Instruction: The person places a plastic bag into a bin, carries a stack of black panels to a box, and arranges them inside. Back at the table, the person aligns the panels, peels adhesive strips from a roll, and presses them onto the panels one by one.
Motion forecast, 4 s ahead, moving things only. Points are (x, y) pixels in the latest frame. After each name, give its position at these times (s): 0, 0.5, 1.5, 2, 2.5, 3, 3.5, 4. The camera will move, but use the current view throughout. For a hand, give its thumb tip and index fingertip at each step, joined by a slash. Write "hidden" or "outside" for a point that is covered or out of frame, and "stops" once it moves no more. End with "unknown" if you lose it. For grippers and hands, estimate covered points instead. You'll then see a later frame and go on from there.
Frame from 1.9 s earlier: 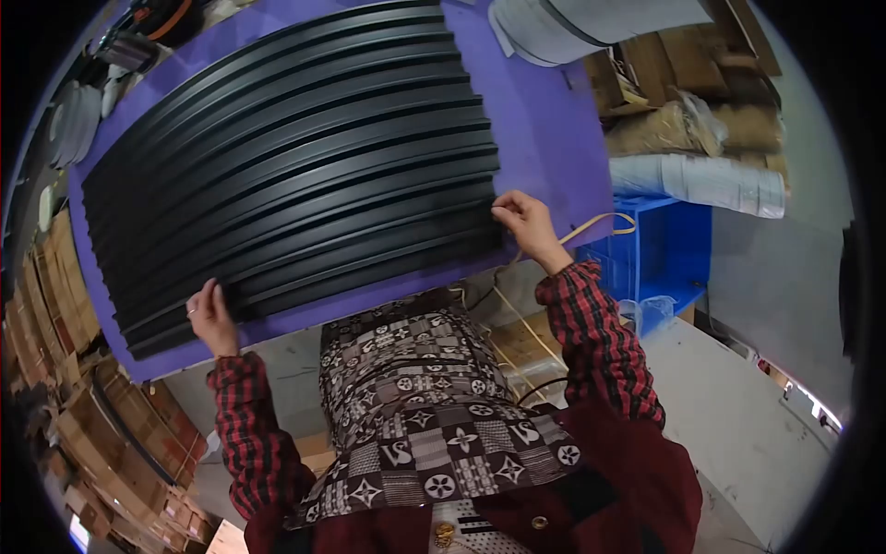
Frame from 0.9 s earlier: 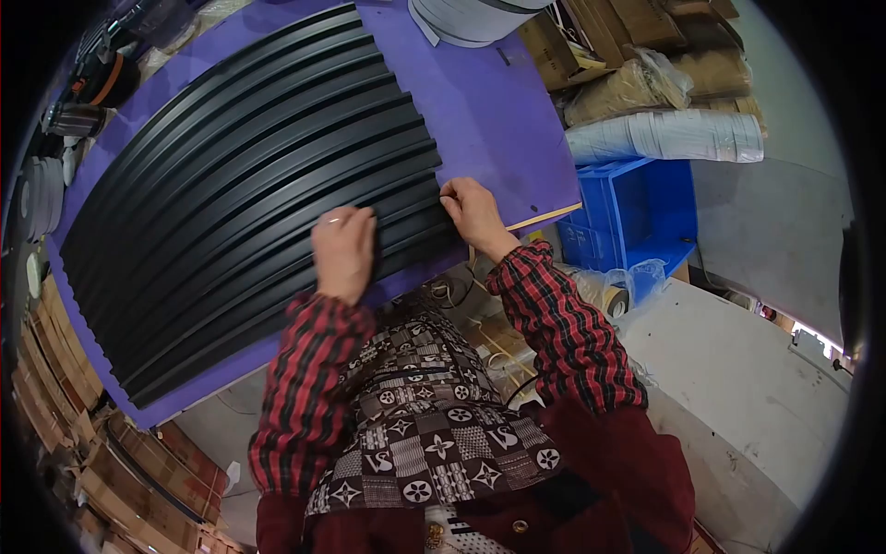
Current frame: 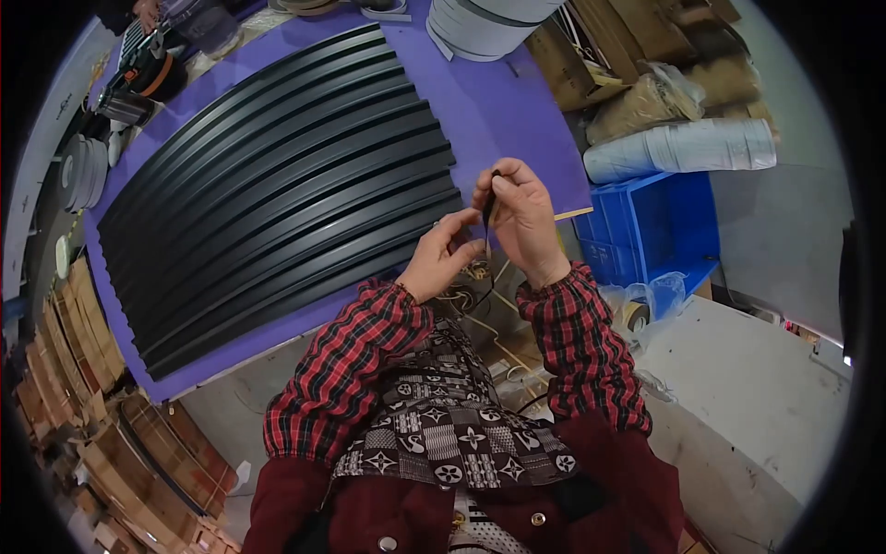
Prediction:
black adhesive strip: (489, 211) (370, 415) (312, 448) (510, 435) (537, 306) (545, 345) (130, 342) (138, 338)
yellow tape backing paper: (568, 215) hidden hidden (393, 456) (398, 354) (287, 365) hidden hidden
left hand: (477, 243)/(475, 223) (368, 446)/(358, 431) (360, 483)/(351, 473) (364, 415)/(353, 419) (274, 359)/(271, 359) (224, 391)/(230, 385) (135, 345)/(137, 343) (134, 345)/(135, 342)
right hand: (502, 181)/(499, 170) (383, 370)/(381, 343) (353, 458)/(344, 445) (623, 440)/(621, 447) (767, 221)/(779, 224) unknown

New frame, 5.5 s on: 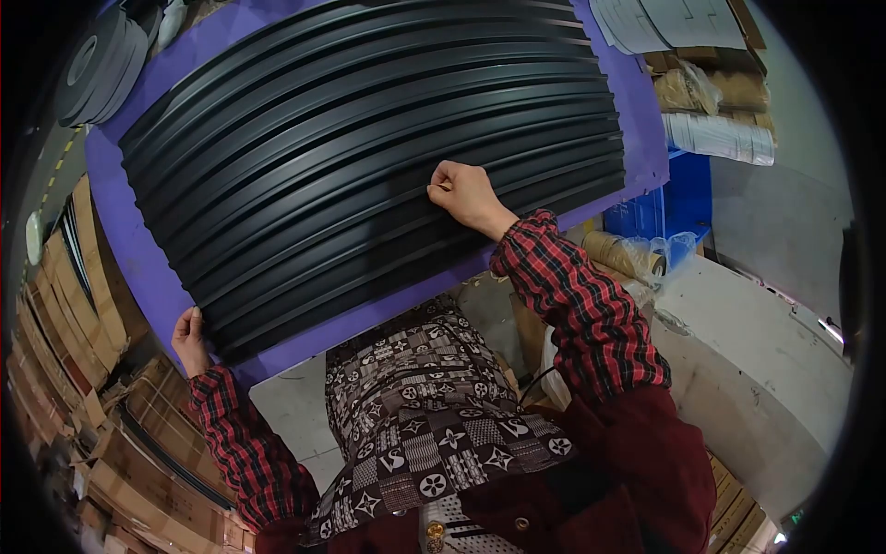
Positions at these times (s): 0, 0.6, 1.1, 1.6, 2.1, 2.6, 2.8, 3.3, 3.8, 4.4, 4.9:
black adhesive strip: (312, 233) (404, 202) (528, 174) (606, 152) (552, 144) (529, 149) (527, 148) (546, 142) (582, 132) hidden hidden
black adhesive strip: hidden hidden hidden hidden hidden hidden hidden hidden hidden (685, 167) (631, 295)
yellow tape backing paper: hidden (529, 192) (687, 166) (676, 208) (636, 185) (636, 185) (636, 185) (636, 185) (636, 185) (682, 179) (631, 309)
left hand: (195, 311)/(197, 308) (193, 310)/(196, 308) (633, 210)/(622, 177) (677, 180)/(676, 163) (452, 185)/(446, 180) (344, 218)/(338, 217) (340, 219)/(334, 219) (519, 136)/(516, 131) (617, 135)/(615, 131) (670, 191)/(666, 184) (607, 292)/(603, 299)
right hand: (431, 188)/(439, 183) (610, 147)/(601, 145) (776, 181)/(773, 175) (712, 158)/(713, 137) (633, 143)/(629, 139) (619, 135)/(620, 134) (618, 134)/(618, 134) (621, 136)/(619, 129) (622, 136)/(623, 133) (703, 158)/(698, 150) (657, 289)/(674, 260)

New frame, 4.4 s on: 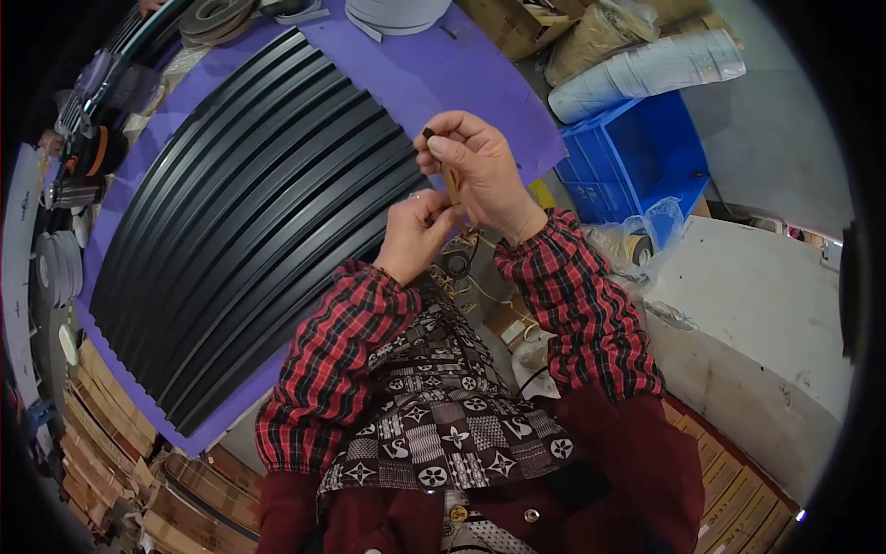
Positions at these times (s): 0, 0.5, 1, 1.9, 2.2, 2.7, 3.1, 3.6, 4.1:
black adhesive strip: (443, 166) (343, 403) outside (528, 355) (631, 161) (146, 392) (150, 391) (149, 390) (159, 370)
yellow tape backing paper: (451, 187) (347, 413) outside (332, 396) (342, 362) hidden hidden hidden hidden
left hand: (456, 210)/(454, 199) (330, 397)/(327, 404) (345, 552)/(307, 543) (268, 394)/(273, 388) (254, 422)/(254, 409) (153, 395)/(152, 393) stops
right hand: (437, 139)/(428, 131) (339, 406)/(371, 360) outside (836, 219)/(832, 226) unknown

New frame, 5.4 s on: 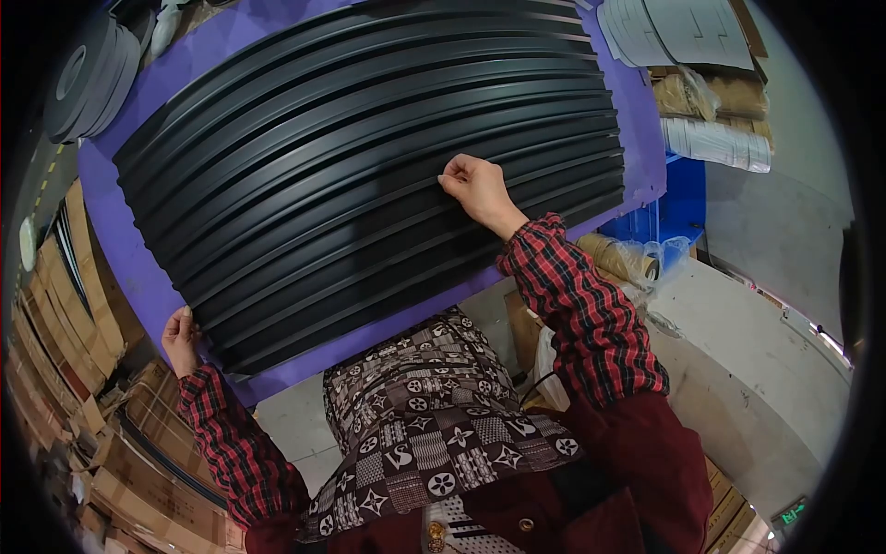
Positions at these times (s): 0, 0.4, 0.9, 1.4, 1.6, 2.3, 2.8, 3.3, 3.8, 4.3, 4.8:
black adhesive strip: (312, 233) (338, 225) (519, 176) (588, 169) (535, 164) (527, 142) (527, 143) (530, 146) (531, 144) (530, 143) (575, 129)
yellow tape backing paper: hidden (498, 219) (685, 187) (661, 264) (653, 252) (644, 184) stops
left hand: (185, 309)/(188, 310) (184, 310)/(187, 310) (592, 216)/(583, 190) (676, 196)/(670, 180) (656, 216)/(648, 210) (347, 212)/(339, 208) (338, 216)/(330, 213) (369, 205)/(352, 205) (364, 203)/(336, 210) (359, 206)/(336, 212) (616, 131)/(614, 126)
right hand: (443, 177)/(449, 178) (516, 159)/(515, 153) (772, 203)/(770, 198) (689, 176)/(686, 157) (655, 171)/(648, 161) (619, 132)/(618, 132) (620, 130)/(621, 131) (628, 136)/(629, 138) (618, 132)/(619, 132) stops

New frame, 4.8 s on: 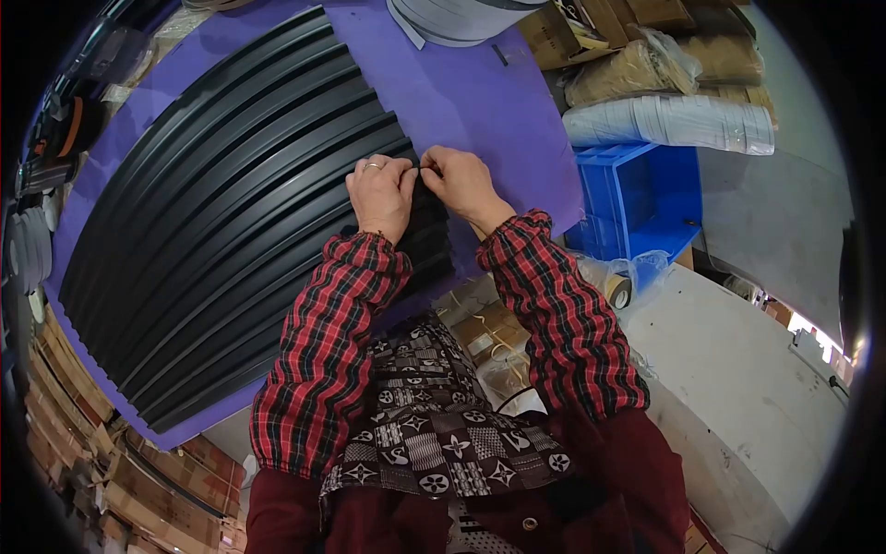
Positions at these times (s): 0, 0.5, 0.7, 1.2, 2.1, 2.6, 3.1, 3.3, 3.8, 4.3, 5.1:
black adhesive strip: hidden (529, 229) (518, 310) (388, 416) (435, 390) (541, 508) (369, 491) (381, 532) (326, 526) outside outside
yellow tape backing paper: (479, 233) (541, 268) (528, 330) (380, 430) (435, 420) (559, 511) (418, 550) outside outside outside outside
left hand: (411, 172)/(406, 167) (476, 232)/(481, 214) (516, 321)/(513, 316) (326, 545)/(333, 531) (283, 551)/outside (346, 410)/(354, 389) (351, 505)/(363, 481) (384, 542)/(388, 524) (330, 512)/(324, 514) (333, 504)/(317, 499) (301, 528)/(295, 531)
right hand: (427, 171)/(430, 163) (521, 184)/(506, 169) (545, 306)/(542, 279) (515, 347)/(516, 341) (483, 363)/(481, 363) (624, 503)/(619, 498) (611, 431)/(612, 429) (592, 447)/(596, 437) (323, 544)/(323, 539) outside outside

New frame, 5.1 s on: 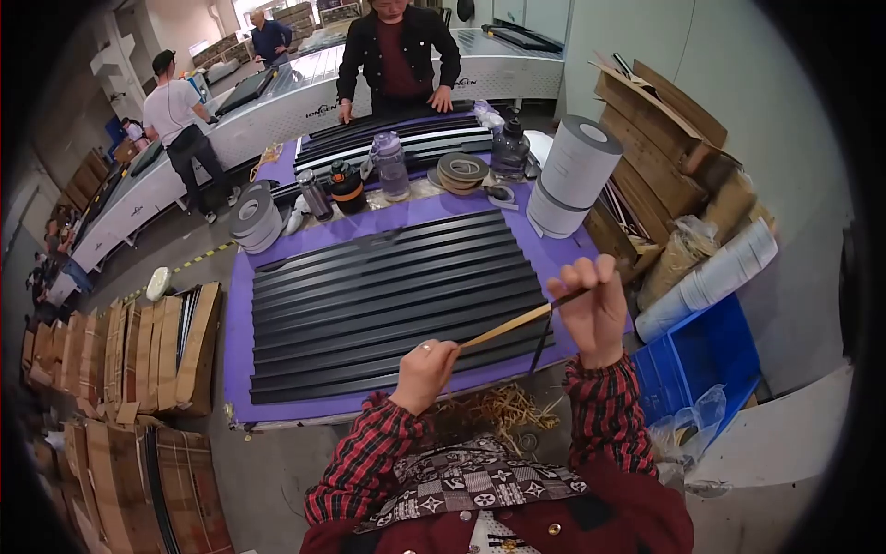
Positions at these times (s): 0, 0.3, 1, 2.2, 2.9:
black adhesive strip: (551, 307) (572, 312) (700, 235) (260, 336) (315, 329)
yellow tape backing paper: (505, 327) (486, 335) (527, 358) hidden hidden
left hand: (455, 354)/(451, 352) (382, 369)/(381, 367) (356, 378)/(355, 373) (255, 339)/(256, 340) (257, 342)/(258, 344)
right hand: (614, 273)/(605, 284) (715, 257)/(712, 255) (713, 106)/(708, 102) (263, 334)/(267, 336) (373, 312)/(371, 312)

